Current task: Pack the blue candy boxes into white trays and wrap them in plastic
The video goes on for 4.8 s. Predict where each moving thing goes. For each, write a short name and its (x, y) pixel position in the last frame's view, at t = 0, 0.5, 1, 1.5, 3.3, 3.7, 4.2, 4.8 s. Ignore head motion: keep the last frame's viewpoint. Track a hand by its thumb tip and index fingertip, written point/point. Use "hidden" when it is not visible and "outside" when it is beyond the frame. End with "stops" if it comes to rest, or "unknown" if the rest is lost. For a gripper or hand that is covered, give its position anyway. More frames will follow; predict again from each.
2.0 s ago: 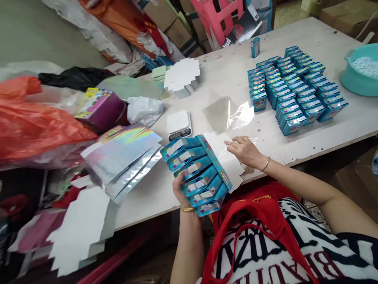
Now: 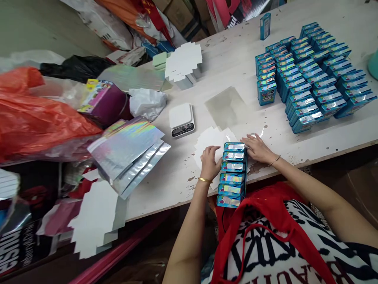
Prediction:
tray filled with blue candy boxes: (233, 175) (233, 175) (233, 175) (233, 175) (224, 171) (228, 157) (229, 161) (231, 160)
clear plastic sleeve: (243, 136) (233, 132) (232, 132) (229, 128) (226, 168) (230, 153) (231, 157) (233, 158)
left hand: (222, 157)/(221, 148) (223, 145)/(221, 151) (222, 145)/(222, 151) (218, 148)/(217, 156) (246, 201)/(247, 197) (202, 166)/(202, 170) (199, 180)/(204, 186) (215, 176)/(216, 173)
right hand: (248, 149)/(239, 143) (246, 141)/(246, 146) (246, 142)/(247, 147) (240, 150)/(239, 153) (251, 164)/(257, 168) (253, 139)/(261, 143) (258, 141)/(263, 146) (256, 141)/(266, 146)

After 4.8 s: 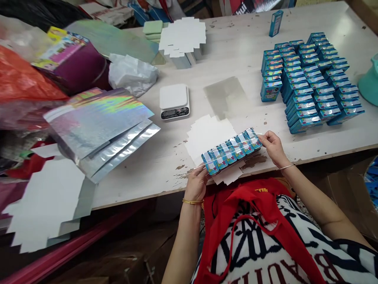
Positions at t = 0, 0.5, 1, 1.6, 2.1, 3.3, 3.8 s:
left hand: (212, 166)/(212, 163) (206, 162)/(210, 160) (204, 161)/(203, 167) (206, 159)/(203, 162) (211, 161)/(207, 164) (214, 161)/(215, 159) (213, 160)/(213, 158)
right hand: (259, 135)/(266, 142) (261, 133)/(265, 139) (262, 125)/(263, 136) (259, 128)/(264, 136) (264, 127)/(267, 136) (259, 131)/(264, 135) (259, 129)/(265, 134)

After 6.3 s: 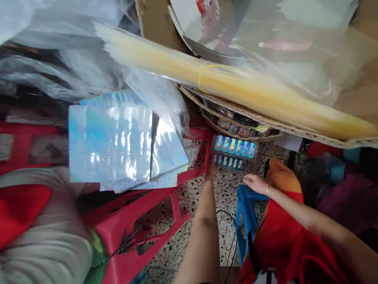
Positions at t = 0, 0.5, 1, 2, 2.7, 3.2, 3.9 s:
right hand: (243, 179)/(243, 180) (273, 208)/(267, 204) outside outside outside outside outside

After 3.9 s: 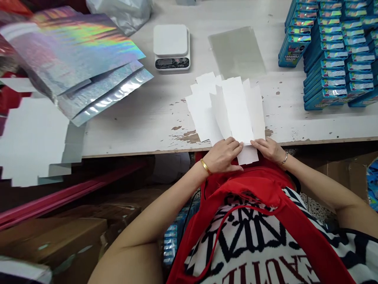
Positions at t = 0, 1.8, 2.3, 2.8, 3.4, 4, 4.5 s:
white and blue foldable cardboard tray: (239, 117) (237, 111) (233, 107) (235, 109) (228, 111) (243, 128) (244, 131)
right hand: (258, 146)/(247, 141) (250, 146)/(242, 136) (246, 139)/(246, 142) (246, 141)/(243, 139) (253, 124)/(245, 114) (254, 129)/(254, 113) (260, 122)/(259, 121)

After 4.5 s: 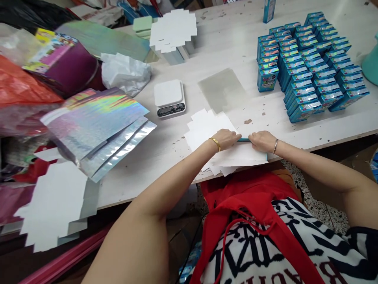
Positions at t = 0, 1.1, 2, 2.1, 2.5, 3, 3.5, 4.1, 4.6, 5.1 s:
white and blue foldable cardboard tray: (241, 152) (244, 143) (245, 140) (244, 141) (245, 141) (245, 142) (245, 142) (258, 145) (258, 146) (256, 140)
left hand: (232, 141)/(235, 141) (238, 155)/(238, 157) (237, 152)/(236, 152) (237, 152)/(236, 151) (237, 151)/(236, 151) (238, 152)/(238, 153) (245, 155)/(246, 154) (246, 163)/(252, 162) (251, 166)/(250, 164) (259, 163)/(255, 163)
right hand: (253, 141)/(252, 140) (256, 130)/(250, 129) (258, 148)/(256, 147) (256, 149)/(257, 147) (254, 150)/(258, 148) (255, 152)/(259, 150) (260, 145)/(261, 143) (275, 166)/(268, 155) (271, 172)/(269, 162) (273, 159)/(266, 160)

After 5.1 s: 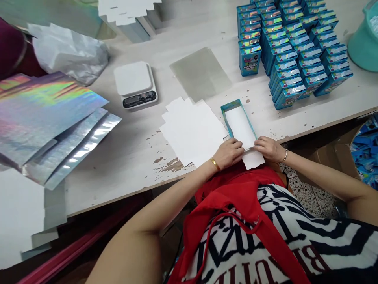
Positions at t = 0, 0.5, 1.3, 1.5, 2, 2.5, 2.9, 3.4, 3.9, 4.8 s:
white and blue foldable cardboard tray: (240, 129) (239, 124) (241, 123) (242, 123) (242, 122) (242, 123) (247, 125) (253, 119) (252, 118) (252, 121)
bunch of blue candy boxes: (250, 58) (250, 58) (250, 58) (250, 58) (250, 58) (250, 58) (250, 58) (250, 58) (253, 64) (254, 99)
left hand: (244, 153)/(240, 154) (242, 151)/(247, 136) (240, 142)/(230, 128) (243, 146)/(237, 134) (246, 148)/(242, 151) (247, 149)/(245, 151) (252, 151)/(252, 150) (251, 74)/(254, 37) (252, 74)/(256, 41) (249, 111)/(262, 79)
right hand: (258, 149)/(252, 150) (256, 149)/(251, 148) (249, 150)/(246, 145) (248, 148)/(245, 145) (247, 147)/(249, 149) (248, 147)/(248, 146) (255, 135)/(259, 118) (264, 123)/(264, 111) (261, 123)/(263, 108) (261, 122)/(264, 104)

